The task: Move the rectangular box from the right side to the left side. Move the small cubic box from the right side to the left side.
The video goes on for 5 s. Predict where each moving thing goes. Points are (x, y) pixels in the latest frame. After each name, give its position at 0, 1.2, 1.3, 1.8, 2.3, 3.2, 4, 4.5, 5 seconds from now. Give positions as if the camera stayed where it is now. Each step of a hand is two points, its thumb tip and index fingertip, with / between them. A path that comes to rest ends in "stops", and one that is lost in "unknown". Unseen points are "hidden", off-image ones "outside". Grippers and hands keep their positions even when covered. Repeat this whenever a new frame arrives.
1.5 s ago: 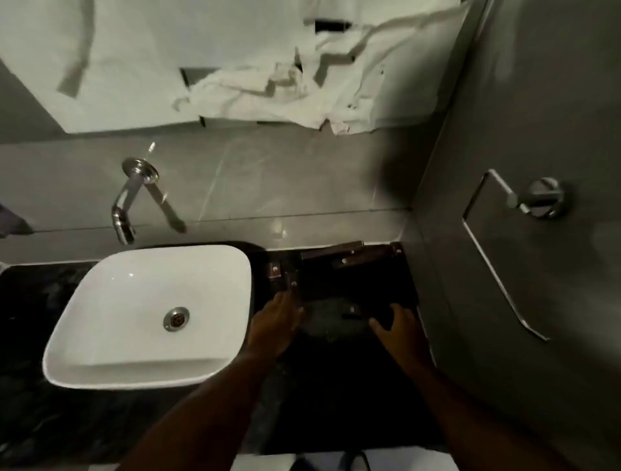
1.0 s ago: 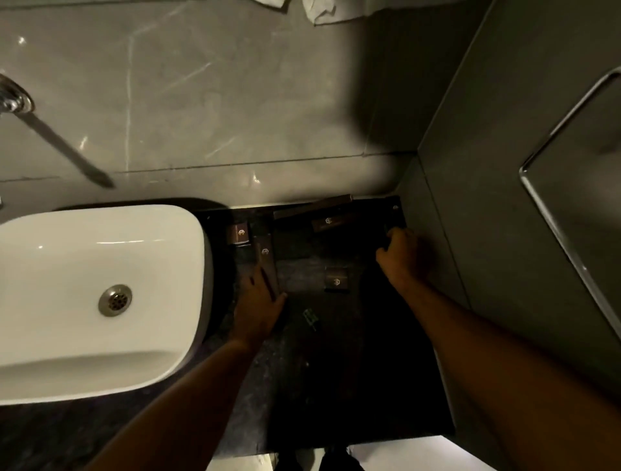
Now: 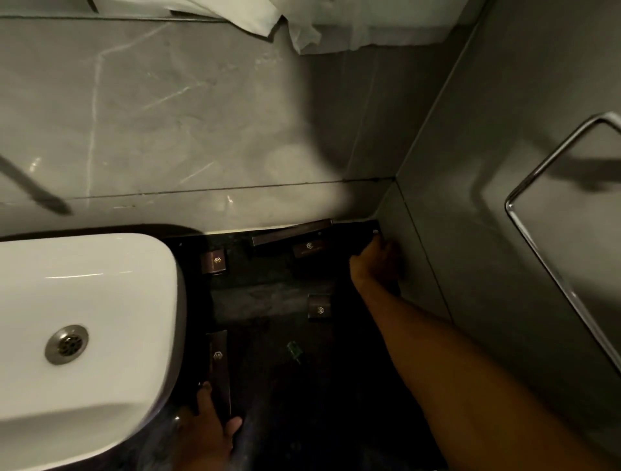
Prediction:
long brown rectangular box: (219, 377) (211, 398) (211, 399) (212, 398) (214, 399) (217, 398) (217, 396) (212, 398) (210, 407)
long brown rectangular box: (292, 233) (262, 385) (264, 386) (262, 391) (287, 415) (368, 382) (376, 374) stops
long brown rectangular box: (326, 245) (326, 245) (326, 245) (326, 245) (326, 245) (326, 245) (320, 278) (234, 355) (245, 403)
left hand: (238, 424)/(204, 386) (236, 436)/(203, 393) (237, 435)/(204, 394) (237, 434)/(200, 395) (237, 434)/(203, 397) (236, 434)/(201, 398) (237, 434)/(201, 396) (237, 433)/(201, 395) (235, 446)/(195, 403)
right hand: (354, 259)/(380, 238) (258, 372)/(271, 350) (259, 375)/(273, 353) (262, 376)/(270, 364) (277, 450)/(286, 406) (383, 389)/(345, 364) (343, 281)/(320, 257) (234, 372)/(253, 345) (236, 396)/(261, 371)

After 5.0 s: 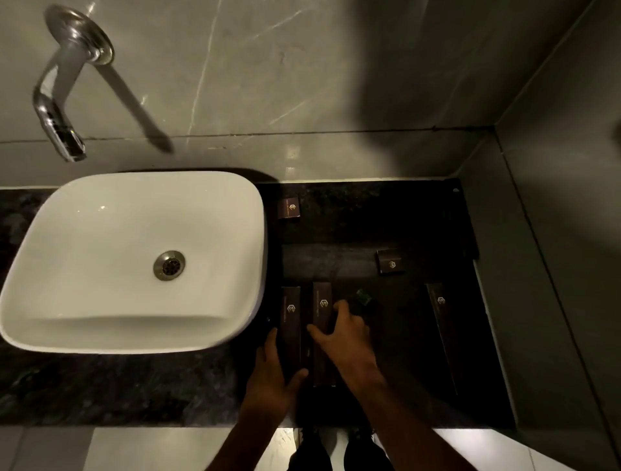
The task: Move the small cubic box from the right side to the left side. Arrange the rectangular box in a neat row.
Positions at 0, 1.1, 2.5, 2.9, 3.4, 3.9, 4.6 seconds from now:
long brown rectangular box: (291, 328) (300, 337) (300, 337) (300, 337) (300, 337) (300, 337) (301, 318)
long brown rectangular box: (323, 330) (330, 315) (327, 329) stops
long brown rectangular box: (464, 219) (464, 219) (464, 219) (464, 219) (464, 219) (464, 219) (461, 183)
small square brown box: (390, 262) (390, 262) (369, 254) (354, 249) (336, 241) (330, 252) (334, 255)
small square brown box: (288, 208) (288, 208) (288, 208) (288, 208) (290, 200) (292, 249) (298, 252)
left hand: (308, 368)/(272, 327) (376, 327)/(380, 294) (409, 257)/(400, 225) (356, 266)/(362, 240) (298, 210)/(297, 190) (309, 249)/(294, 239) (334, 353)/(313, 334)
right hand: (308, 327)/(330, 310) (428, 226)/(430, 193) (440, 264)/(445, 232) (447, 235)/(451, 222) (336, 263)/(339, 230) (329, 271)/(329, 243) (442, 209)/(462, 197)

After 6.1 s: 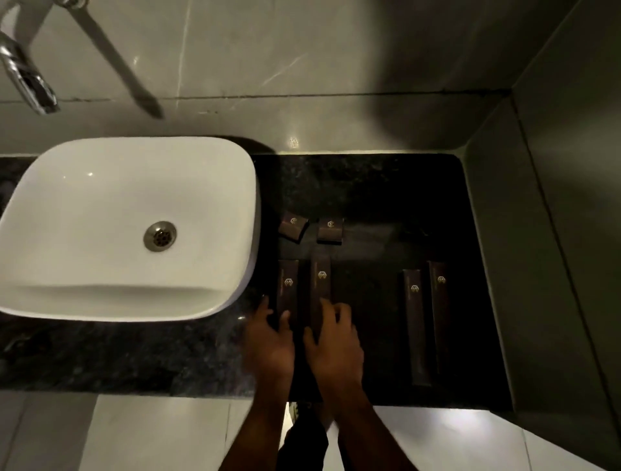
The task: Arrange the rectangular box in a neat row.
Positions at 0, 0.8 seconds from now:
long brown rectangular box: (287, 299) (315, 314)
long brown rectangular box: (321, 296) (352, 316)
left hand: (286, 314)/(270, 298) (305, 240)/(304, 205)
right hand: (305, 329)/(322, 299) (341, 247)/(340, 217)

